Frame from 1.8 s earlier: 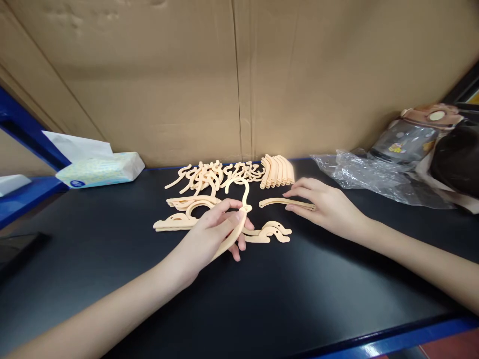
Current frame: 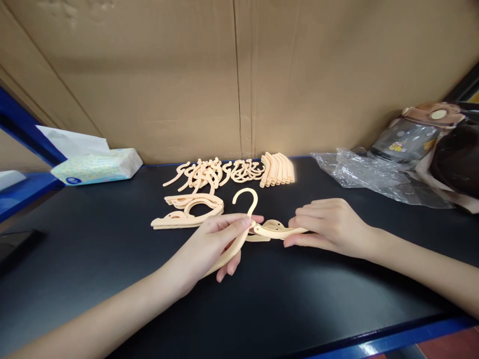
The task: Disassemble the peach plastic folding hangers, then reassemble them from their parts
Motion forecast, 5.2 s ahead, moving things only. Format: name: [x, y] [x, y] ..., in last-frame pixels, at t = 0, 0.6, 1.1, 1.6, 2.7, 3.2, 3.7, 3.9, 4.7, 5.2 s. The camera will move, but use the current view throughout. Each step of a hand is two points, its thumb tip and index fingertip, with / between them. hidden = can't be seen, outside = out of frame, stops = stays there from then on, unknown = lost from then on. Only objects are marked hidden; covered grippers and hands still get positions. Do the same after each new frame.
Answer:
peach folding hanger with hook: [245, 230] [248, 241] [249, 243] [250, 244] [255, 245] [255, 246] [257, 245] [258, 245] [261, 244] [266, 245]
peach hanger arm: [284, 234] [284, 234] [282, 235] [283, 244] [286, 246] [287, 246] [288, 246] [288, 246] [285, 233] [282, 220]
left hand: [253, 216]/[260, 220] [260, 229]/[269, 234] [266, 234]/[265, 244] [266, 239]/[269, 243] [268, 239]/[275, 252] [269, 240]/[270, 264] [271, 241]/[269, 268] [271, 242]/[270, 266] [271, 248]/[264, 264] [269, 249]/[263, 265]
right hand: [288, 245]/[298, 233] [289, 241]/[300, 230] [286, 237]/[294, 228] [286, 251]/[298, 237] [282, 256]/[303, 242] [282, 256]/[306, 243] [284, 255]/[308, 243] [284, 256]/[308, 244] [285, 245]/[287, 225] [284, 241]/[272, 227]

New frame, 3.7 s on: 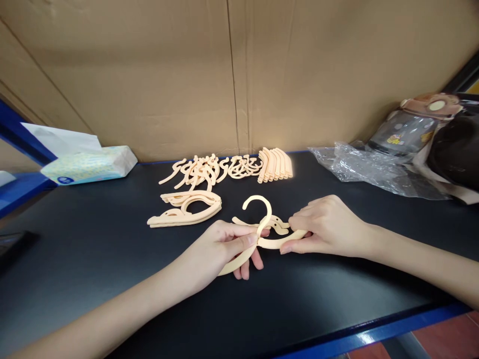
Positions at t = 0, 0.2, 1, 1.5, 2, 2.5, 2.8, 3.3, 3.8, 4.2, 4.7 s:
peach folding hanger with hook: [254, 240] [256, 241] [259, 240] [263, 240] [270, 242] [276, 240] [287, 236] [289, 230] [279, 228] [269, 221] [275, 197]
peach hanger arm: [285, 240] [286, 241] [283, 227] [279, 214] [275, 214] [281, 208] [288, 198] [280, 195] [268, 205] [263, 206] [271, 183]
left hand: [268, 236]/[267, 263] [268, 237]/[267, 262] [268, 243]/[261, 259] [266, 244]/[261, 261] [270, 252]/[269, 268] [271, 275]/[266, 272] [271, 278]/[263, 276] [273, 269]/[256, 268] [267, 243]/[262, 244] [260, 225]/[259, 232] [267, 231]/[254, 252]
right hand: [282, 250]/[305, 238] [282, 251]/[306, 238] [282, 240]/[285, 220] [282, 236]/[269, 222] [284, 242]/[268, 226] [283, 233]/[280, 222] [286, 212]/[291, 212] [290, 208]/[283, 210] [288, 216]/[275, 221] [284, 246]/[273, 234] [290, 217]/[288, 212]

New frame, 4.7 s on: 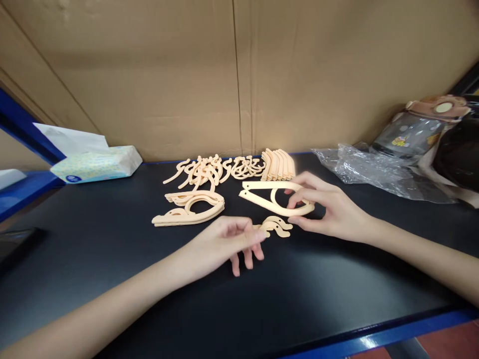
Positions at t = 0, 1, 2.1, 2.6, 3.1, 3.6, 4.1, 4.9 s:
peach hanger arm: [274, 184] [276, 188] [273, 193] [276, 194] [276, 195] [276, 193] [283, 180] [286, 186]
peach notched hanger end piece: [271, 219] [271, 219] [278, 231] [276, 231] [267, 230] [261, 232] [250, 226] [250, 225]
peach notched hanger end piece: [269, 227] [269, 227] [276, 241] [271, 242] [272, 249] stops
left hand: [271, 232]/[257, 252] [265, 251]/[277, 227] [264, 252]/[277, 241] [257, 242]/[271, 235] [248, 231]/[259, 228] [241, 230]/[262, 223] [258, 228]/[249, 227] [256, 227]/[244, 238]
right hand: [293, 219]/[291, 213] [291, 212]/[292, 207] [286, 213]/[283, 209] [293, 209]/[285, 209] [288, 215]/[285, 209] [288, 219]/[290, 215] [292, 214]/[295, 216] [289, 220]/[287, 221]

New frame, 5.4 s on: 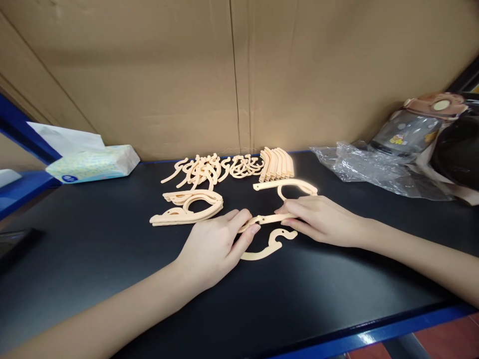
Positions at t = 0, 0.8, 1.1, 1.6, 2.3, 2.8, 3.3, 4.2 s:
peach folding hanger with hook: [285, 200] [285, 206] [285, 207] [285, 206] [283, 211] [283, 217] stops
peach hanger arm: [284, 182] [283, 186] [283, 186] [283, 186] [282, 192] [282, 199] stops
peach notched hanger end piece: [249, 223] [251, 235] [252, 238] [252, 237] [254, 238] [258, 238] stops
left hand: [254, 226]/[247, 233] [266, 243]/[249, 243] [265, 242]/[250, 244] [267, 243]/[246, 242] [264, 246]/[241, 245] [266, 247]/[240, 246] [262, 241]/[244, 243] [263, 242]/[245, 246]
right hand: [284, 222]/[282, 220] [284, 233]/[284, 229] [283, 235]/[282, 231] [284, 234]/[275, 228] [285, 238]/[273, 232] [286, 242]/[277, 242] stops

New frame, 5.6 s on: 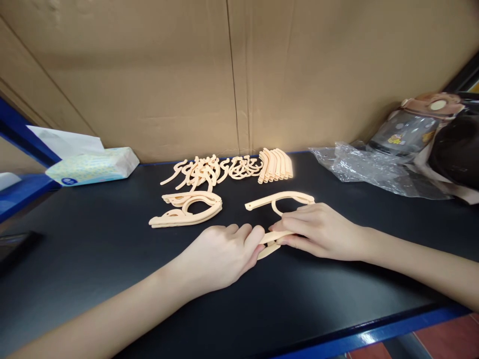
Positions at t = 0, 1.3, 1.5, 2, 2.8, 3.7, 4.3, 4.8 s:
peach folding hanger with hook: [281, 213] [281, 213] [281, 210] [284, 209] [285, 203] [281, 210] stops
peach hanger arm: [279, 195] [274, 193] [276, 190] [280, 183] [284, 179] [282, 185] [277, 189] [276, 191]
peach notched hanger end piece: hidden hidden hidden [186, 245] [247, 196] [251, 205] [265, 212] [263, 235]
left hand: [257, 245]/[249, 247] [252, 242]/[246, 245] [250, 245]/[245, 246] [245, 252]/[245, 251] [230, 226]/[255, 223] [260, 245]/[251, 240] [258, 252]/[269, 240] [254, 246]/[270, 240]
right hand: [282, 239]/[276, 236] [288, 206]/[281, 206] [287, 207]/[279, 202] [287, 204]/[279, 195] [293, 197]/[282, 191] [286, 202]/[278, 197] [284, 208]/[273, 201] [290, 201]/[274, 202]

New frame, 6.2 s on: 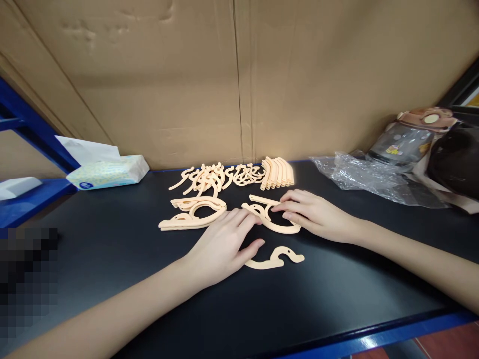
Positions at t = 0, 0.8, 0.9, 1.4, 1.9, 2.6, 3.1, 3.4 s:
peach folding hanger with hook: [272, 215] [264, 221] [263, 221] [261, 226] [262, 228] [263, 230] stops
peach hanger arm: [273, 203] [272, 212] [272, 212] [271, 222] [277, 223] [276, 227] [278, 232] [280, 238]
peach notched hanger end piece: [274, 261] [274, 261] [274, 261] [274, 261] [273, 263] [313, 239] [314, 243] [314, 243]
right hand: [287, 217]/[274, 214] [286, 228]/[270, 225] [286, 229]/[270, 227] [283, 238]/[269, 239] [283, 262]/[268, 243] [300, 214]/[300, 228] [291, 228]/[285, 228] [287, 236]/[286, 238]

